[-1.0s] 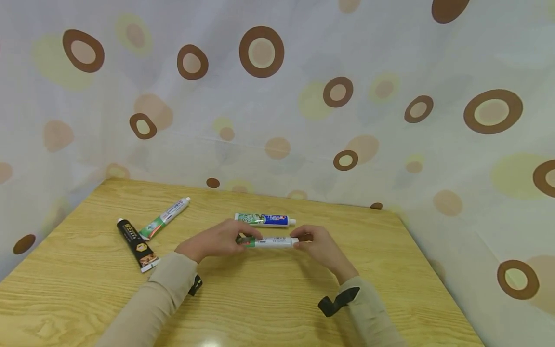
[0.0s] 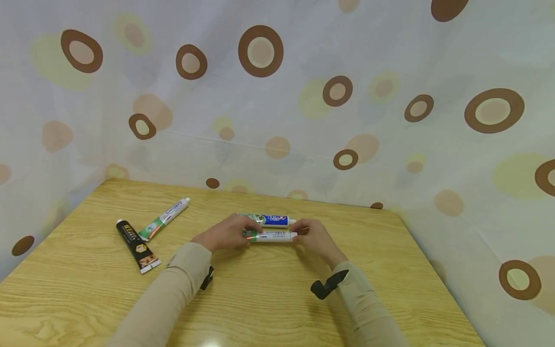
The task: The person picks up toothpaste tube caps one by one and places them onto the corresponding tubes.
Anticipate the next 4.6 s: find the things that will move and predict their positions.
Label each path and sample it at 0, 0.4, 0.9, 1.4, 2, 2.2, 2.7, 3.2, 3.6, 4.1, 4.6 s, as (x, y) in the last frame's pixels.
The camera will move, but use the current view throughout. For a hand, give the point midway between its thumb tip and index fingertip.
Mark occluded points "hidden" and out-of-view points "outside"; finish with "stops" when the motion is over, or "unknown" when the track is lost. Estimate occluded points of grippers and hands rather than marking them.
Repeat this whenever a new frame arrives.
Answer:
green and white toothpaste tube: (164, 219) (164, 219) (164, 219) (164, 219) (164, 219) (173, 217) (168, 219) (168, 219) (168, 217) (170, 213) (174, 213)
left hand: (264, 236) (263, 238) (260, 235) (242, 227) (202, 216) (194, 211) (184, 214) (181, 214) (183, 214) (186, 211) (191, 208)
right hand: (297, 233) (297, 236) (297, 237) (314, 235) (346, 240) (344, 243) (339, 246) stops

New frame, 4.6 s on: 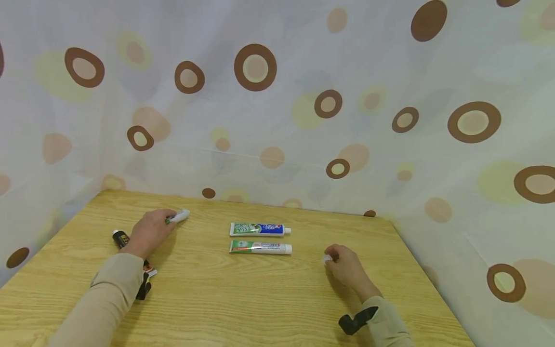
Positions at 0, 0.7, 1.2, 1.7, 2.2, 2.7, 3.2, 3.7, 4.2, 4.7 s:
green and white toothpaste tube: (172, 220) (174, 218) (182, 213) (195, 210) (209, 211) (213, 271) (217, 276) (215, 248) (218, 241) (223, 228)
white toothpaste cap: (327, 259) (328, 259) (328, 257) (325, 252) (320, 244) (308, 242) (310, 245) stops
left hand: (188, 216) (189, 215) (195, 211) (206, 210) (219, 212) (229, 219) (235, 265) (226, 254) (227, 240) (233, 226)
right hand: (330, 254) (332, 253) (332, 251) (329, 245) (321, 238) (308, 236) (310, 240) stops

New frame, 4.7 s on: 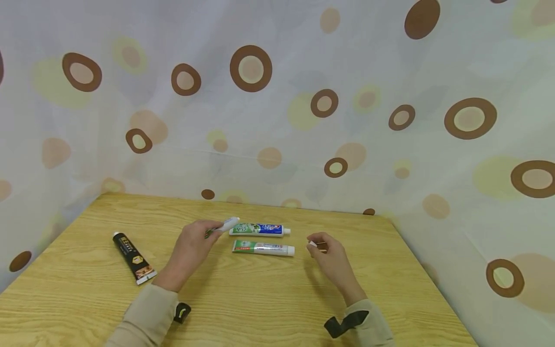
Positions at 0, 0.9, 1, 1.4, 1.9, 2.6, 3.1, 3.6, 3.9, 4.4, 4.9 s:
green and white toothpaste tube: (221, 228) (234, 226) (236, 228) (244, 236) (253, 241) (255, 246) stops
white toothpaste cap: (312, 245) (303, 238) (302, 238) (299, 238) (292, 241) (285, 245) stops
left hand: (232, 226) (243, 226) (245, 227) (251, 234) (256, 239) (259, 243) stops
right hand: (312, 239) (304, 233) (304, 233) (301, 235) (296, 237) (290, 240) (292, 239) stops

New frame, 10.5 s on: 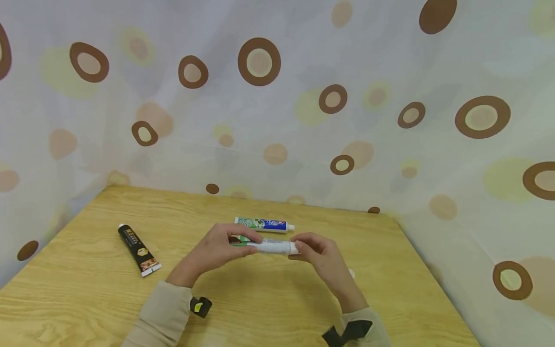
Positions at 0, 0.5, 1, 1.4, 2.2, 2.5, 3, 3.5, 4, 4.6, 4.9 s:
green and white toothpaste tube: (261, 246) (260, 246) (260, 246) (260, 248) (260, 249) (261, 251) (260, 254) (262, 253) (263, 256) (261, 261) (261, 264)
white toothpaste cap: (294, 248) (294, 246) (293, 246) (291, 247) (291, 250) (292, 252) (292, 254) (295, 253) (293, 257) (291, 262) (290, 264)
left hand: (267, 243) (267, 243) (266, 241) (267, 244) (267, 247) (269, 249) (266, 254) (262, 252) (259, 254) (259, 259) (258, 259)
right hand: (298, 239) (296, 240) (296, 240) (296, 240) (295, 243) (296, 244) (297, 245) (301, 246) (299, 251) stops

